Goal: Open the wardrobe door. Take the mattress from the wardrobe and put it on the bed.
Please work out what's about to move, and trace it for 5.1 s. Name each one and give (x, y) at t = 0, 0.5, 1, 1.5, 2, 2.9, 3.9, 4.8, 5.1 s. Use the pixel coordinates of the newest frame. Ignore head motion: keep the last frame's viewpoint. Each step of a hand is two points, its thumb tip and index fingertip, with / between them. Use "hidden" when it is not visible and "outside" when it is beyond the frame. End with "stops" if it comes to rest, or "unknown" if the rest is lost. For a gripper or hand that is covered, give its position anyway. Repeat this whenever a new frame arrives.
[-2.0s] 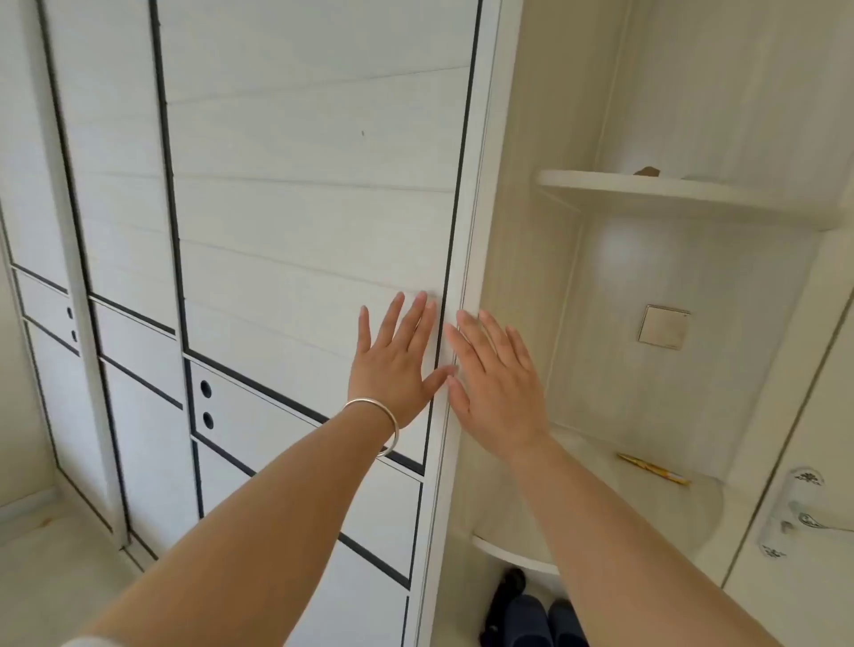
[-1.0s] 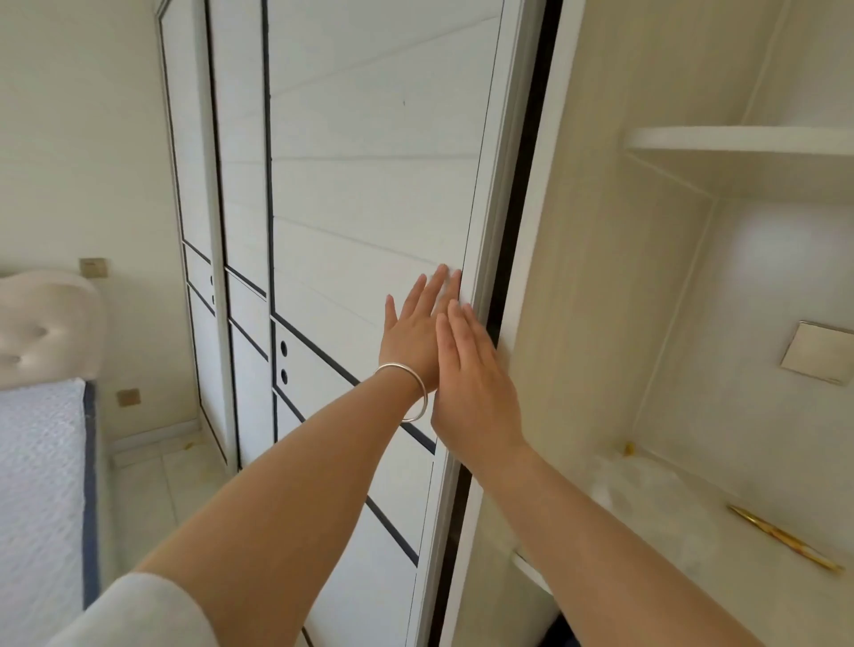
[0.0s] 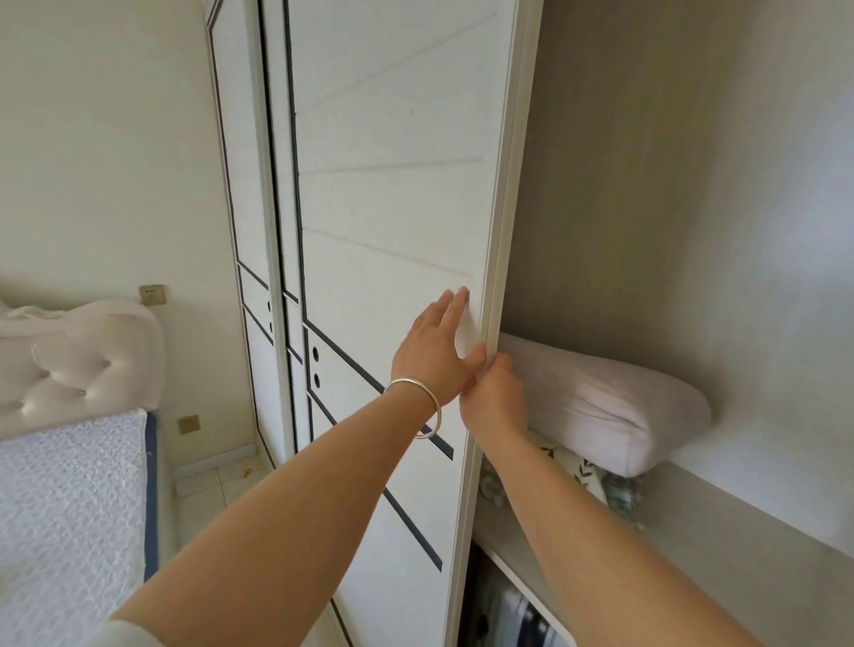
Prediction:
white sliding wardrobe door with black trim: (387, 287) (348, 272) (335, 265) (319, 258) (321, 260) (369, 338) stops
pink foam cushion with gray quilted panel: (594, 400) (594, 400) (594, 400) (594, 400) (594, 400) (594, 400) (565, 447) (554, 470) (551, 473)
left hand: (484, 336)/(462, 278) (424, 306)/(395, 265) (397, 291)/(366, 257) (375, 284)/(349, 255) (376, 286)/(348, 254) (533, 347)/(532, 328) (516, 366)/(463, 363) (506, 378)/(468, 385) (504, 383)/(468, 386)
right hand: (470, 360)/(486, 366) (403, 332)/(420, 330) (374, 317)/(392, 311) (359, 309)/(377, 301) (359, 310)/(376, 302) (532, 371)/(552, 368) (517, 384)/(532, 407) (572, 366)/(584, 392) (571, 364)/(578, 395)

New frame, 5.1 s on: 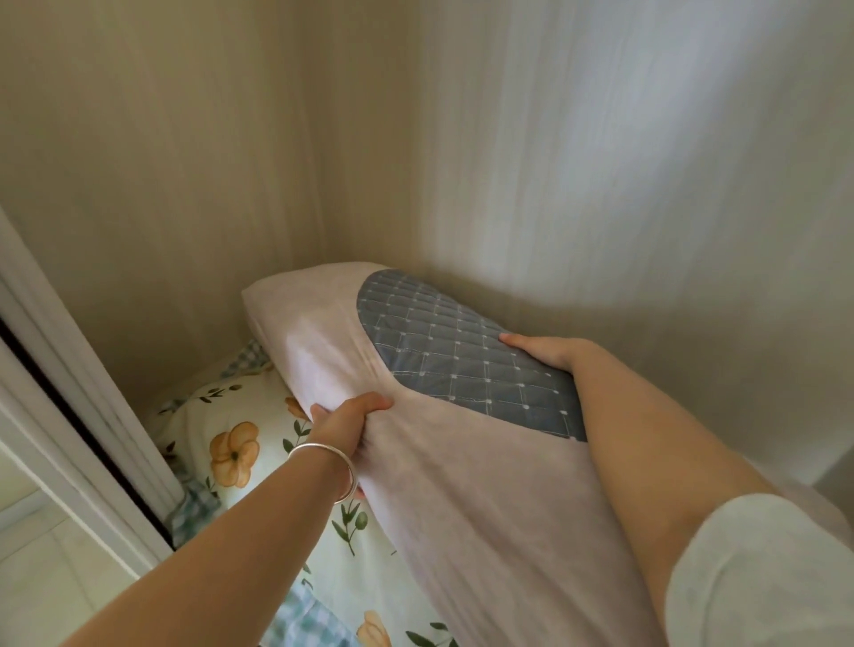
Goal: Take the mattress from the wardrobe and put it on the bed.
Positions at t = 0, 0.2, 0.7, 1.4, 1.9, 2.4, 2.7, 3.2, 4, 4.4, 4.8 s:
pink foam cushion with gray quilted panel: (474, 440) (474, 444) (458, 431) (431, 384) (408, 294) (351, 295) (218, 323) outside outside outside outside
left hand: (390, 401)/(333, 404) (387, 402)/(329, 401) (354, 384)/(308, 362) (241, 326)/(271, 284) (33, 140)/(157, 203) unknown
right hand: (493, 332)/(506, 373) (493, 333)/(503, 374) (518, 306)/(531, 327) (560, 258)/(532, 296) (649, 162)/(547, 217) (691, 196)/(511, 194) unknown

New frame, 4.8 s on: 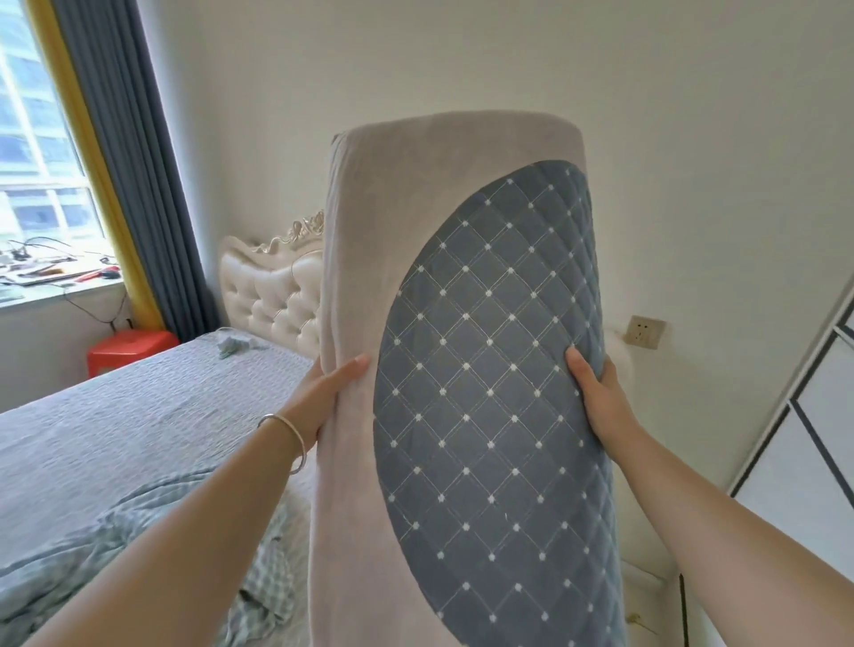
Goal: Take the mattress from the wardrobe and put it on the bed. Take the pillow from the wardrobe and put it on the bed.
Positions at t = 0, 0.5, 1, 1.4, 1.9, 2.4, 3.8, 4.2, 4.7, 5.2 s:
pink foam cushion with gray quilted panel: (464, 407) (459, 364) (448, 370) (421, 364) (377, 323) (369, 377) (372, 401) (366, 402) (366, 402) hidden
left hand: (373, 356)/(364, 355) (387, 341)/(377, 370) (375, 346)/(386, 367) (342, 359)/(341, 374) (322, 304)/(336, 311) (346, 379)/(336, 396) (370, 419)/(344, 429) (370, 386)/(369, 388) (384, 554)/(370, 558) outside
right hand: (568, 349)/(580, 345) (498, 308)/(496, 315) (464, 313)/(461, 328) (460, 327)/(457, 355) (416, 307)/(405, 324) (392, 351)/(392, 359) (394, 393)/(392, 395) (379, 381)/(375, 386) (377, 509)/(366, 522) outside

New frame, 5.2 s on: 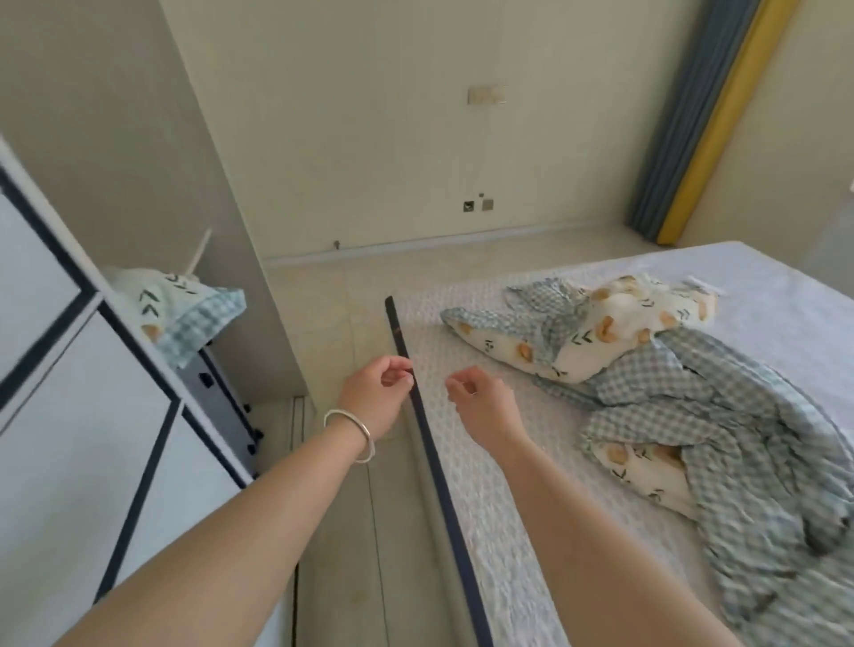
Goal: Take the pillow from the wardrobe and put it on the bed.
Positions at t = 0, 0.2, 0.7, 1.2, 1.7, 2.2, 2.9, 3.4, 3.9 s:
floral pillow with checked ruffle: (173, 310) (173, 310) (173, 310) (173, 310) (173, 310) (173, 310) (29, 330) (22, 344) (81, 242)
left hand: (410, 376)/(416, 369) (345, 332)/(347, 324) (220, 255)/(217, 247) (130, 217)/(112, 213) (11, 263)/outside outside outside/(34, 432) outside/(40, 451) (7, 282)/(40, 360)
right hand: (451, 378)/(449, 379) (374, 332)/(375, 332) (253, 243)/(255, 245) (147, 223)/(148, 229) (39, 269)/(37, 280) outside outside outside outside

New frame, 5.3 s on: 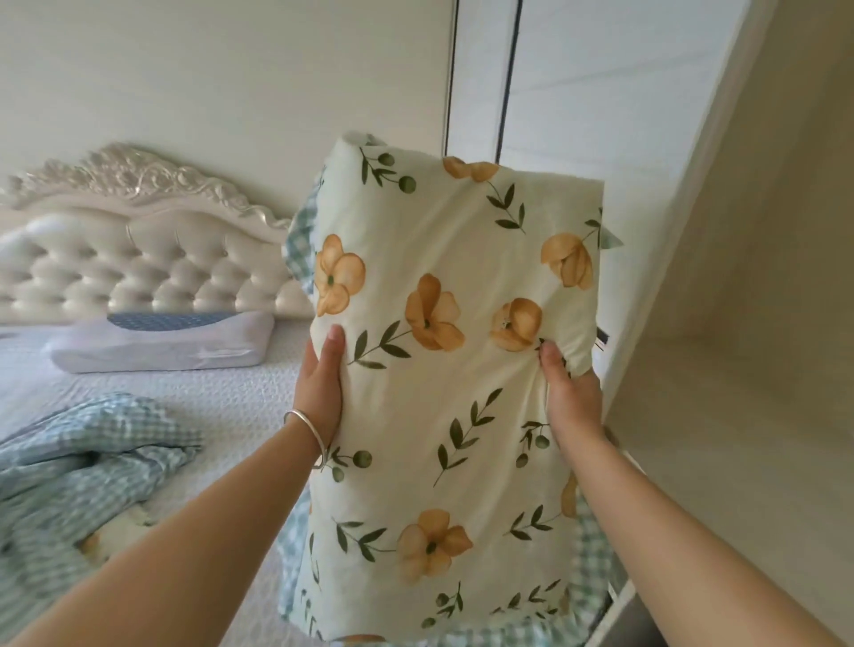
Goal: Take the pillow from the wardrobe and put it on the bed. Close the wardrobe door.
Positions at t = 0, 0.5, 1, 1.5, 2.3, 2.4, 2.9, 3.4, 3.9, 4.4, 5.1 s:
floral pillow with checked ruffle: (447, 407) (361, 333) (325, 288) (295, 272) (256, 265) (246, 264) (219, 281) (203, 308) (202, 299) (217, 279) (217, 279)
left hand: (336, 322)/(339, 315) (278, 281)/(273, 286) (261, 244)/(257, 252) (242, 233)/(236, 241) (235, 252)/(221, 264) (219, 259)/(212, 268) (189, 284)/(184, 302) (179, 305)/(166, 330) (202, 301)/(179, 305) (218, 283)/(195, 286) (299, 317)/(287, 329)
right hand: (546, 340)/(547, 343) (412, 274)/(412, 287) (357, 238)/(356, 246) (315, 234)/(315, 245) (250, 229)/(254, 242) (238, 223)/(240, 241) (228, 259)/(226, 271) (216, 291)/(218, 293) (225, 292)/(217, 288) (235, 282)/(225, 286) (283, 308)/(278, 321)

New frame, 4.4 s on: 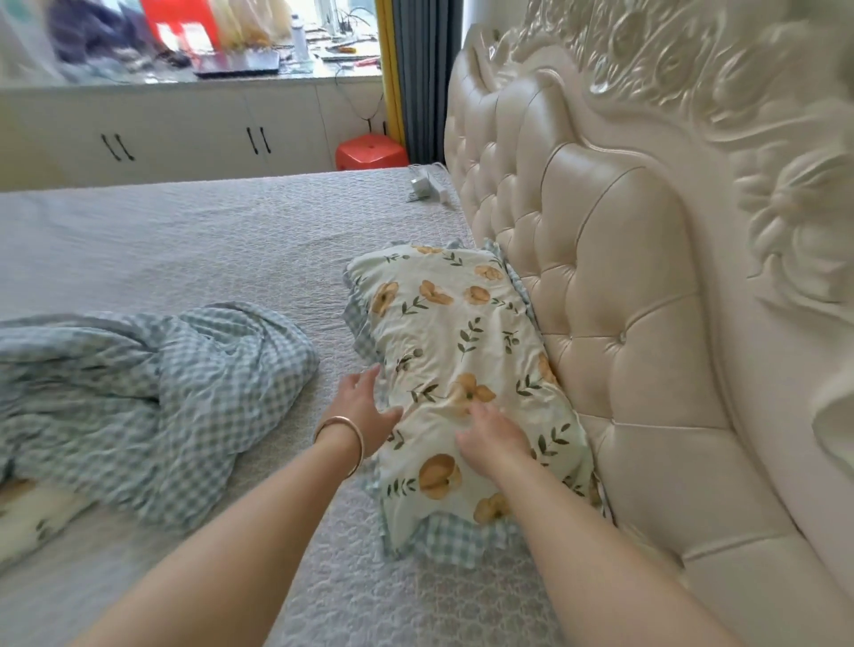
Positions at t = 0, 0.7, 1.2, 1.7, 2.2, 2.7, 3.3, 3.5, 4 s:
left hand: (403, 403)/(377, 361) outside unknown
right hand: (465, 425)/(469, 401) outside unknown

